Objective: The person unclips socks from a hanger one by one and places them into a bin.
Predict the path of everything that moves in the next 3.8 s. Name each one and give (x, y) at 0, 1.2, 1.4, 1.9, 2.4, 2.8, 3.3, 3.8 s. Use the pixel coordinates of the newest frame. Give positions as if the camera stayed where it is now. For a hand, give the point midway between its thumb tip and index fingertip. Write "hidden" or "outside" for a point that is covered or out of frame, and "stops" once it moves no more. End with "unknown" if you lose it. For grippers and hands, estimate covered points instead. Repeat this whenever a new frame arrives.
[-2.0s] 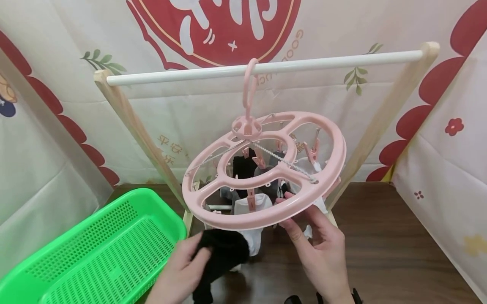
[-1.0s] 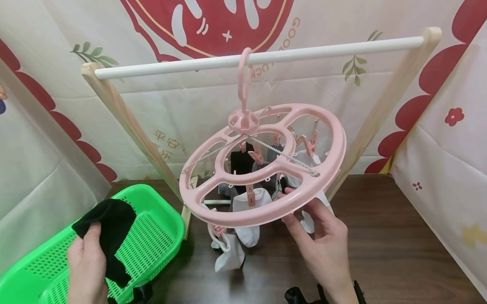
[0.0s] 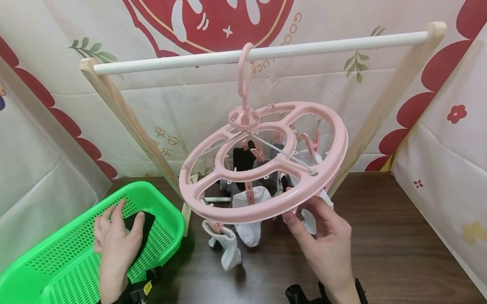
black sock: (142, 228) (133, 239) stops
white sock with black logo: (228, 246) (219, 245) (222, 244) (218, 248) (222, 253) (229, 262) (227, 289) (225, 303)
left hand: (140, 206) (231, 232) (232, 235) (232, 238) (236, 248) (250, 248) (259, 245) (255, 246)

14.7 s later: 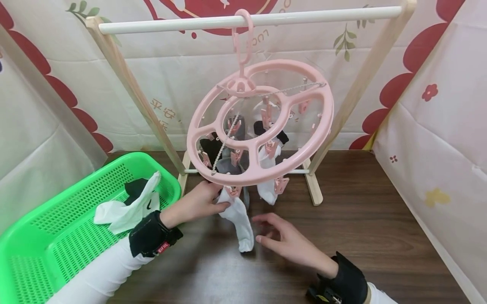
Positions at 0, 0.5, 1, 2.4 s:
white ankle sock: (238, 219) (251, 214) (251, 215) (226, 229)
left hand: (238, 194) (249, 205) (254, 217) (237, 220)
right hand: (262, 228) (253, 199) (255, 195) (285, 183)

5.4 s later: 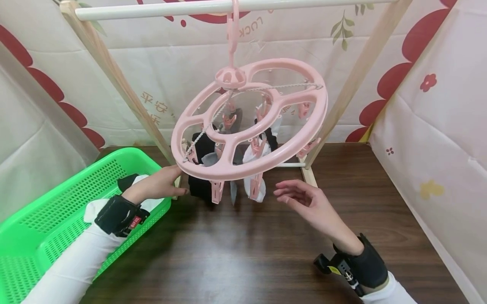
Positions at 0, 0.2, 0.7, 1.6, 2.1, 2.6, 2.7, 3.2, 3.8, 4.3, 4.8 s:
pink round clip hanger: (243, 114) (243, 114) (243, 114) (245, 114) (249, 110) (250, 108) stops
black ankle sock: (200, 186) (200, 186) (198, 184) (207, 192) (226, 198) (244, 203) (247, 202) (249, 214) (249, 215) (254, 216) (258, 216)
left hand: (200, 178) (200, 181) (205, 182) (205, 191) (226, 199) (244, 208) (247, 210) (256, 213) (248, 217) (248, 219) (252, 220)
right hand: (288, 194) (287, 195) (287, 197) (263, 221) (252, 221) (250, 201) (251, 196) (233, 180) (250, 180) (274, 182) (285, 181)

